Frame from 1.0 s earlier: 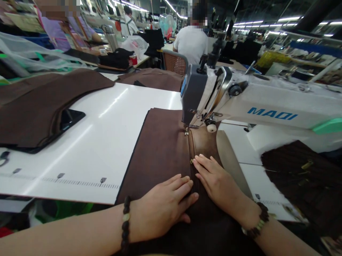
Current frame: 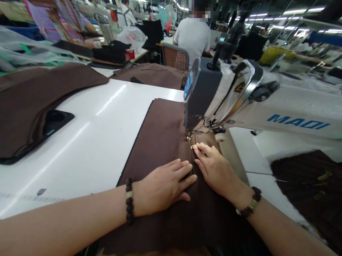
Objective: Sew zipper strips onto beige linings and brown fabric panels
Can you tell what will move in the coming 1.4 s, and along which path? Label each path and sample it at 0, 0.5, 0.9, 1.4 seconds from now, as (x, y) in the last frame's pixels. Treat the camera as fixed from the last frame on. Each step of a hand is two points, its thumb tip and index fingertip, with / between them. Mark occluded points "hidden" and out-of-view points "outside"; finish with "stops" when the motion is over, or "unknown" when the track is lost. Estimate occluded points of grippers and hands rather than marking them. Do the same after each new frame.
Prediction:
brown fabric panel with zipper and beige lining: (188, 171) (186, 158) (186, 151) (185, 150)
left hand: (192, 201)/(196, 179) (190, 180)/(195, 163) (189, 172)/(192, 158) (193, 176)/(193, 160)
right hand: (198, 159)/(192, 147) (196, 148)/(192, 138) (196, 142)/(192, 139) (194, 143)/(190, 140)

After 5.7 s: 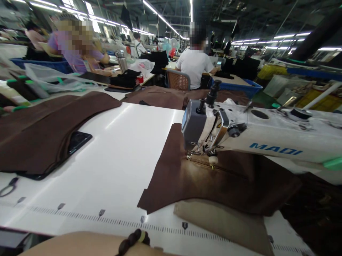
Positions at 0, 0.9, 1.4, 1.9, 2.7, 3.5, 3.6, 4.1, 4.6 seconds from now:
brown fabric panel with zipper and beige lining: (219, 178) (224, 183) (227, 185) (224, 179) (223, 171) (224, 172) (224, 171) (232, 170) (233, 176)

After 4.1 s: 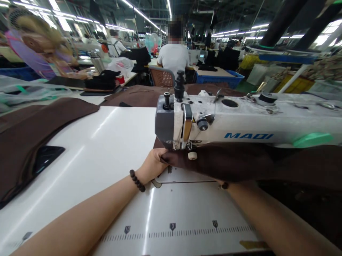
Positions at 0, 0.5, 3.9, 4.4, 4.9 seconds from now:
brown fabric panel with zipper and beige lining: (222, 161) (221, 164) (206, 169) stops
left hand: (175, 158)/(175, 163) (178, 165)/(174, 169) (179, 177)/(172, 157) (179, 177)/(172, 158) (179, 182)/(173, 158)

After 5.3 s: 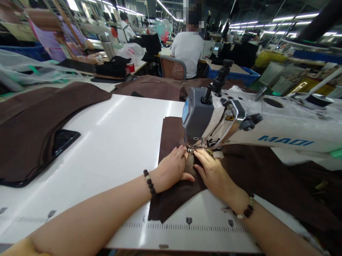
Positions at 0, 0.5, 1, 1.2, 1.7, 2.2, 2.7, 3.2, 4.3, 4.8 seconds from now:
brown fabric panel with zipper and beige lining: (227, 169) (230, 169) (228, 167) (227, 166) (222, 185) (203, 193) (202, 190) (202, 188) (221, 232) (236, 211)
left hand: (194, 183)/(188, 154) (194, 182)/(188, 153) (193, 178)/(188, 153) (193, 176)/(188, 153) (185, 164)/(184, 155) (189, 174)/(189, 161) (191, 174)/(189, 161) (189, 171)/(189, 159) outside outside/(204, 243)
right hand: (198, 164)/(192, 152) (197, 165)/(191, 152) (196, 161)/(191, 151) (196, 161)/(192, 151) (206, 169)/(199, 170) (202, 177)/(193, 164) (202, 176)/(193, 163) (202, 175)/(194, 162) outside/(207, 239) outside/(225, 224)

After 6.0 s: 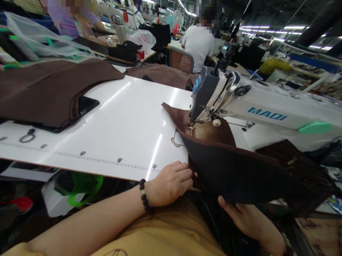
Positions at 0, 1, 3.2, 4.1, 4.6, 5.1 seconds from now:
brown fabric panel with zipper and beige lining: (222, 162) (207, 154) (196, 179) (197, 170) (198, 165) (197, 160)
left hand: (196, 183)/(188, 188) (183, 171)/(179, 172) unknown
right hand: (217, 203)/(207, 187) (209, 193)/(197, 184) (198, 240)/(196, 201) (199, 155)/(193, 145) (196, 154)/(194, 144) (193, 144)/(193, 135)

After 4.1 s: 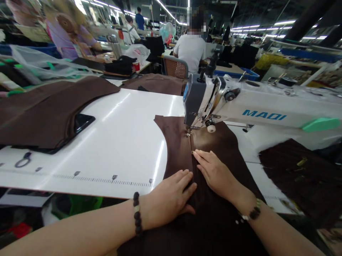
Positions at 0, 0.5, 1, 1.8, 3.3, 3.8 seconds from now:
brown fabric panel with zipper and beige lining: (198, 181) (198, 176) (197, 170) (194, 161) (191, 148) (190, 139)
left hand: (195, 214)/(196, 185) (195, 206)/(194, 183) (191, 191)/(193, 171) (187, 179)/(190, 160) (187, 150)/(190, 143) (185, 143)/(189, 139)
right hand: (199, 165)/(192, 154) (196, 163)/(192, 152) (192, 152)/(191, 142) (195, 154)/(193, 141) (196, 137)/(194, 142) unknown

